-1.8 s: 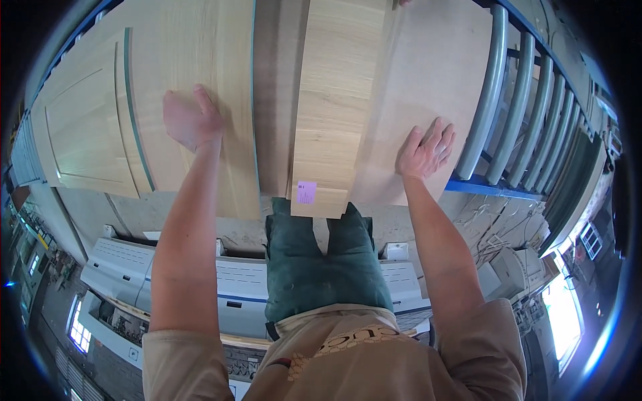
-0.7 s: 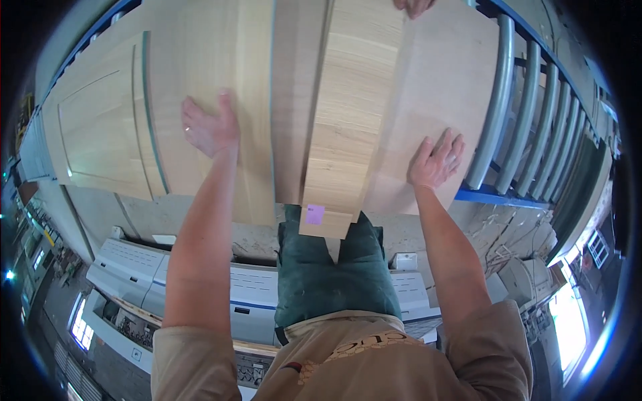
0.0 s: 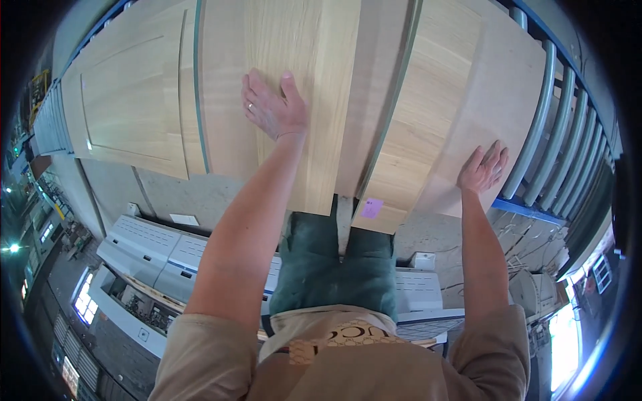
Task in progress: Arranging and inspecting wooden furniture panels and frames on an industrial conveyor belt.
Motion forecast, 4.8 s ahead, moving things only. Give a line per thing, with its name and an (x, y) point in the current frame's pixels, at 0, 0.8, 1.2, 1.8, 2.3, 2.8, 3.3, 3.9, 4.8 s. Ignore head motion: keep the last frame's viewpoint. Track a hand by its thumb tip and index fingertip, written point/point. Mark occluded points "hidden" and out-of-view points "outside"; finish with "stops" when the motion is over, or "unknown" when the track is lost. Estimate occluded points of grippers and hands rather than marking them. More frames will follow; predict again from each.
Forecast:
wide wooden panel stack with purple label: (303, 65) (305, 94) (289, 93) (290, 94) (290, 95) (289, 95) (288, 97) (288, 97) (275, 87)
left hand: (289, 75)/(251, 73) (274, 127)/(251, 109) (267, 127)/(253, 108) (268, 130)/(258, 114) (267, 141)/(259, 131) (265, 145)/(259, 134) (269, 157)/(263, 150) (270, 155)/(261, 148) (281, 131)/(252, 129)
right hand: (480, 147)/(500, 142) (333, 127)/(364, 107) (317, 121)/(353, 99) (319, 124)/(350, 105) (325, 139)/(347, 126) (322, 141)/(343, 125) (325, 143)/(343, 126) (326, 143)/(344, 126) (403, 98)/(428, 76)

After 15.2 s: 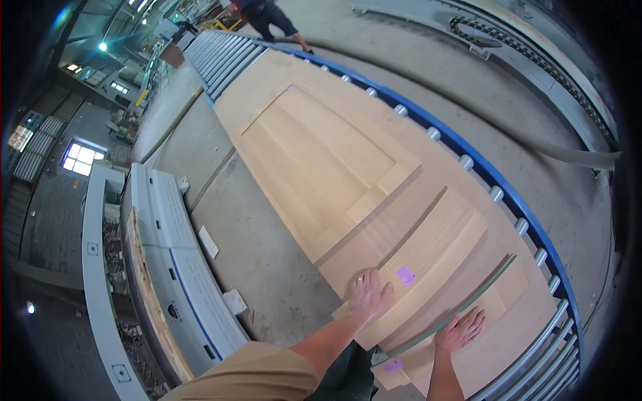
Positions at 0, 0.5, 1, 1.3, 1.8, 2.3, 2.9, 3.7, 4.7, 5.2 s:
left hand: (390, 286)/(375, 270) (387, 288)/(372, 273) (383, 289)/(368, 273) (381, 289)/(367, 274) (382, 287)/(368, 274) (382, 288)/(367, 274) (381, 287)/(365, 274) (382, 287)/(367, 275) (344, 239)/(332, 222) (345, 238)/(331, 221)

